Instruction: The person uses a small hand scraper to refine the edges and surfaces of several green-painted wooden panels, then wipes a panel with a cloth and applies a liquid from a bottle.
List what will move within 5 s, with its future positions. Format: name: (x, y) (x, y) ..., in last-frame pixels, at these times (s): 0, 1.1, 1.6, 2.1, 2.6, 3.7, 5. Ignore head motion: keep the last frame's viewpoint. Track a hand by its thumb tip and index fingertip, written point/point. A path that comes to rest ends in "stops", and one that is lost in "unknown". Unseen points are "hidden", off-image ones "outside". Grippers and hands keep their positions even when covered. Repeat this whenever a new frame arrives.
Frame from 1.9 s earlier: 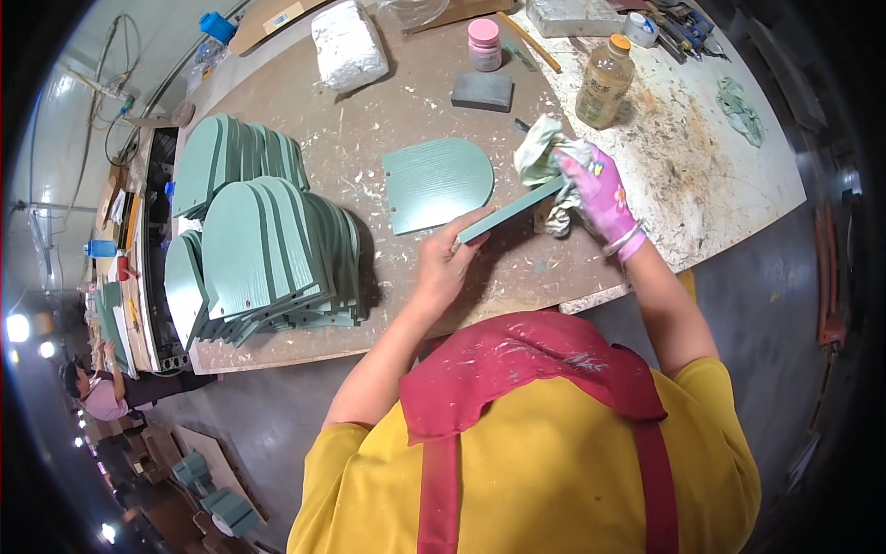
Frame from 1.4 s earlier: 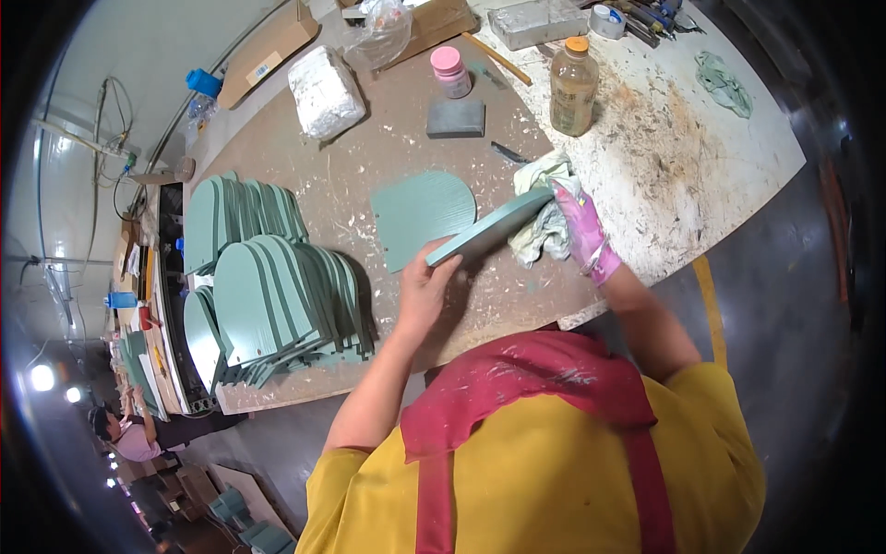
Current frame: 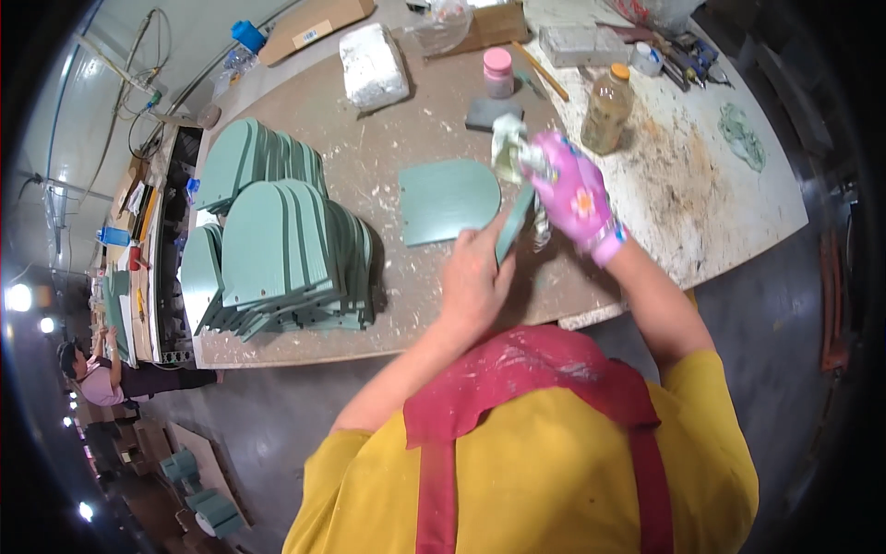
green arched wooden panel: (515, 223) (542, 215) (540, 219) (512, 273) (506, 273) (488, 300) (517, 229)
stained white cloth: (516, 152) (556, 214) (557, 204) (529, 233) (536, 237) (460, 213) (558, 196)
left hand: (509, 257)/(502, 221) (534, 250)/(530, 223) (534, 249)/(526, 220) (513, 288)/(513, 250) (491, 313)/(485, 283) (481, 255)/(480, 252) (502, 252)/(497, 225)
right hand: (529, 171)/(528, 142) (558, 194)/(552, 188) (562, 187)/(553, 184) (545, 269)/(543, 229) (547, 208)/(533, 199) (477, 227)/(463, 211) (565, 202)/(557, 191)

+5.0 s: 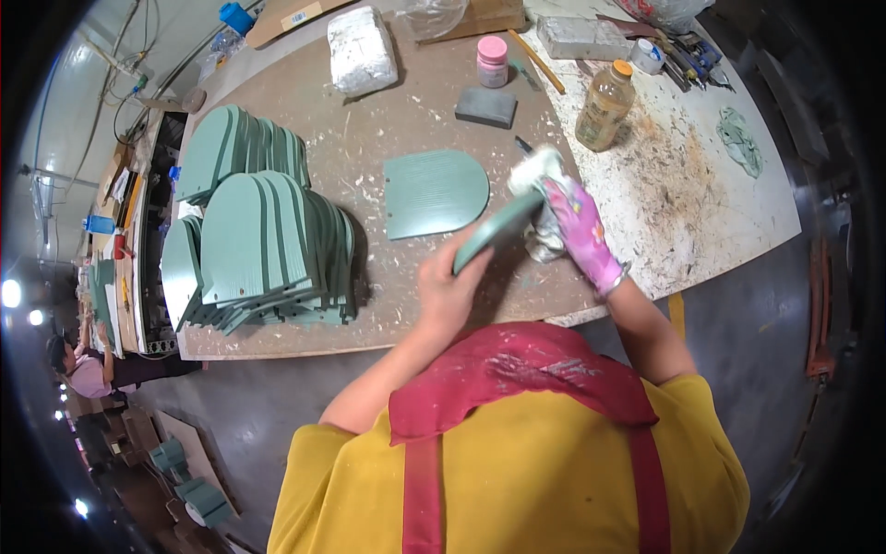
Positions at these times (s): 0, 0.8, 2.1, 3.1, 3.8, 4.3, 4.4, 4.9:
green arched wooden panel: (498, 229) (480, 242) (462, 287) (489, 281) (498, 287) (467, 286) (474, 276) (458, 260)
stained white cloth: (541, 194) (495, 186) (462, 241) (555, 210) (524, 223) (475, 236) (494, 214) (595, 201)
left hand: (482, 252)/(477, 224) (476, 271)/(464, 238) (464, 314)/(457, 277) (461, 335)/(469, 297) (466, 333)/(470, 299) (452, 332)/(450, 294) (455, 329)/(452, 291) (437, 312)/(428, 289)
right hand: (548, 200)/(540, 188) (501, 185)/(491, 179) (472, 266)/(467, 224) (569, 224)/(555, 210) (536, 228)/(529, 217) (491, 241)/(486, 225) (506, 215)/(500, 206) (626, 184)/(612, 168)

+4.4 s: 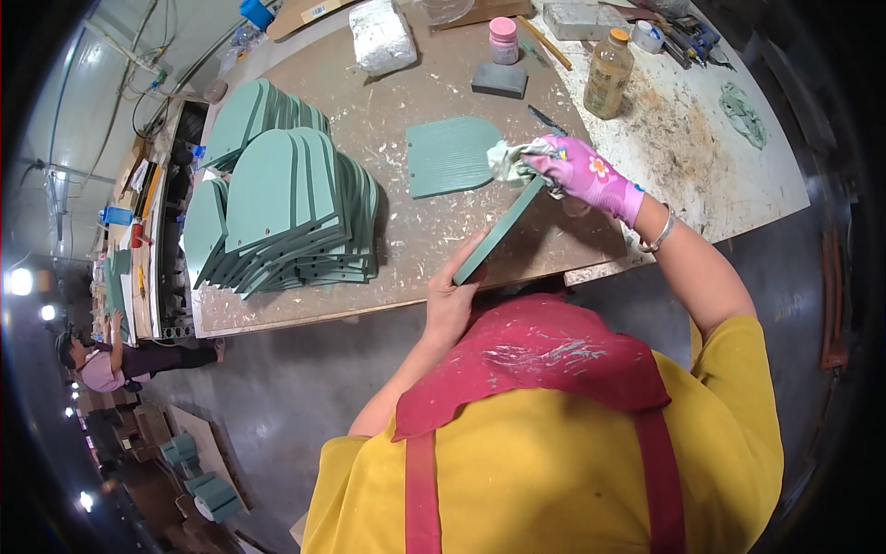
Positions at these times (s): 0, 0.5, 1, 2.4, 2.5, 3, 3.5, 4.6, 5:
green arched wooden panel: (500, 229) (486, 211) (556, 191) (557, 200) stops
stained white cloth: (519, 162) (613, 157) (639, 168) (633, 141) (644, 142) (632, 141) (646, 24) (656, 146) (647, 145)
left hand: (481, 278)/(478, 238) (464, 257)/(455, 236) (532, 242)/(564, 213) (682, 212)/(675, 175) (657, 220)/(660, 187) (608, 104)/(613, 110) (579, 90)/(571, 82) (588, 70)/(622, 69) (606, 83)/(627, 72)
right hand: (531, 161)/(525, 157) (642, 141)/(628, 127) (679, 163)/(669, 147) (676, 132)/(650, 120) (687, 140)/(657, 124) (677, 152)/(668, 124) (652, 50)/(653, 19) (681, 139)/(664, 121) (677, 133)/(655, 119)

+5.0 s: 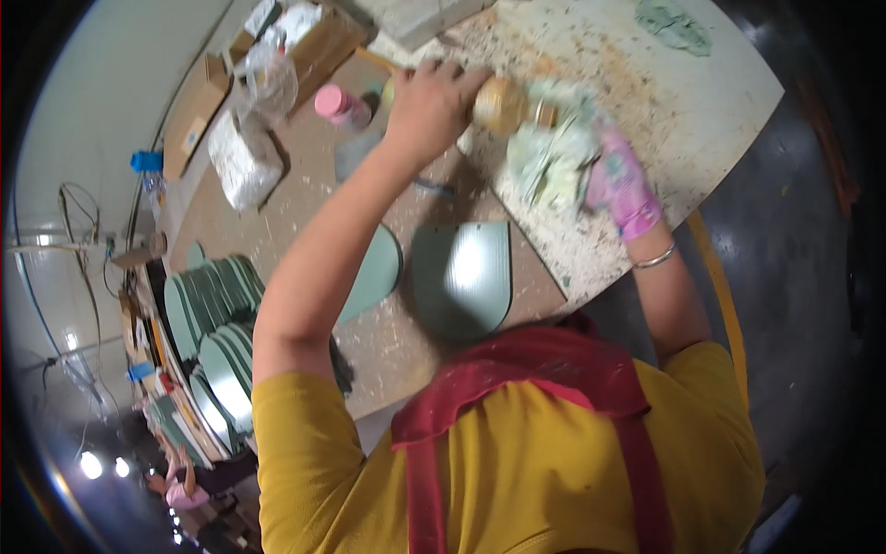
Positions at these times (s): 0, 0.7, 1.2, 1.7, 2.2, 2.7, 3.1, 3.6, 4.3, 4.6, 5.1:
green arched wooden panel: (461, 278) (461, 278) (470, 309) (398, 306) (384, 349) (384, 333) (396, 317) (405, 327) (402, 318) (400, 304) (384, 323)
stained white cloth: (554, 152) (556, 210) (543, 230) (467, 223) (362, 337) (360, 318) (391, 271) (410, 287) (405, 275) (437, 212) (487, 177)
plastic bottle with orange cap: (473, 101) (443, 92) stops
left hand: (470, 105)/(490, 75) (476, 335)/(452, 259) (482, 355)/(501, 324) (409, 354)/(383, 322) (395, 355)/(379, 327) (393, 350)/(381, 326) (396, 351)/(380, 326) (399, 363)/(389, 338) (393, 359)/(381, 331) (385, 353)/(374, 326) (317, 329)/(330, 304)
right hand: (587, 120)/(554, 110) (572, 207)/(561, 185) (562, 192)/(525, 196) (480, 241)/(457, 211) (379, 332)/(347, 328) (375, 329)/(341, 316) (395, 285)/(371, 272) (409, 308)/(387, 296) (404, 278)/(384, 269) (419, 229)/(409, 204) (463, 170)/(471, 144)

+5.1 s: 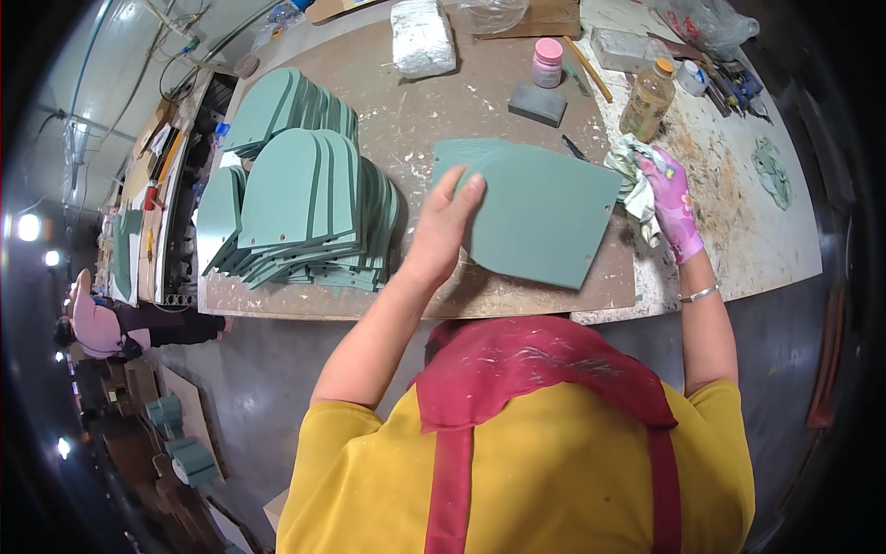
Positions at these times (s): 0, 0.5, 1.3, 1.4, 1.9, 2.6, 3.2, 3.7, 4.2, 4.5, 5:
green arched wooden panel: (537, 215) (234, 154) (283, 186) stops
green arched wooden panel: (460, 152) (460, 152) (460, 152) (477, 172) (505, 204) (497, 216) (508, 233) (489, 229) (499, 230) (507, 234) (485, 273)
stained white cloth: (633, 180) (635, 236) (572, 257) (568, 257) (560, 268) (597, 191) (614, 191) (664, 198) stops
small metal scraper blade: (574, 148) (574, 148) (574, 148) (574, 148) (574, 148) (574, 148) (574, 148) (574, 148) (570, 150) (574, 153) (580, 262)
left hand: (479, 177)/(489, 172) (224, 65)/(239, 69) (509, 162)/(491, 130) (496, 166)/(473, 136) (484, 216)/(473, 187) (473, 236)/(464, 212) (467, 231)/(475, 226) (462, 221)/(472, 225) (498, 232)/(483, 210) (533, 255)/(497, 208) (507, 312)/(529, 258)
right hand: (637, 159)/(637, 151) (641, 211)/(634, 205) (580, 217)/(554, 217) (573, 220)/(546, 221) (573, 232)/(544, 235) (601, 169)/(596, 156) (610, 177)/(613, 160) (587, 158)/(597, 146) (587, 157)/(598, 152) (586, 164)/(587, 159) (600, 268)/(602, 259)

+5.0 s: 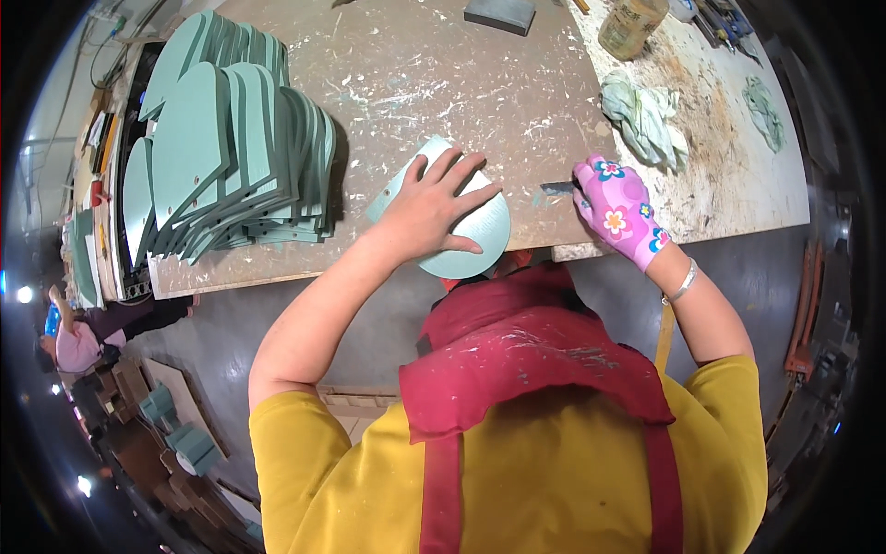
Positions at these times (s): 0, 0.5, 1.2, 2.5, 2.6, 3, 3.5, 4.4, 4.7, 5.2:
green arched wooden panel: (443, 208) (438, 209) (429, 214) (431, 216) (430, 215) (431, 214) (429, 218) (482, 223) (478, 224) (475, 229)
small metal scraper blade: (562, 187) (551, 216) (458, 258) (452, 274) (443, 289) (450, 282) (466, 299) (507, 303) (513, 300) (499, 299)
left hand: (476, 248)/(498, 183) (478, 277)/(497, 216) (462, 275)/(453, 217) (467, 274)/(446, 208) (466, 275)/(446, 208) (469, 279)/(445, 207) (451, 290)/(448, 218) (484, 223)/(491, 170) (525, 191)/(522, 175) (489, 193)/(479, 159)
right hand: (583, 193)/(585, 182) (577, 213)/(584, 204) (502, 254)/(496, 236) (495, 271)/(489, 257) (490, 282)/(483, 269) (487, 275)/(487, 266) (493, 284)/(495, 277) (513, 279)/(513, 275) (517, 272)/(524, 271) (507, 275)/(510, 279)

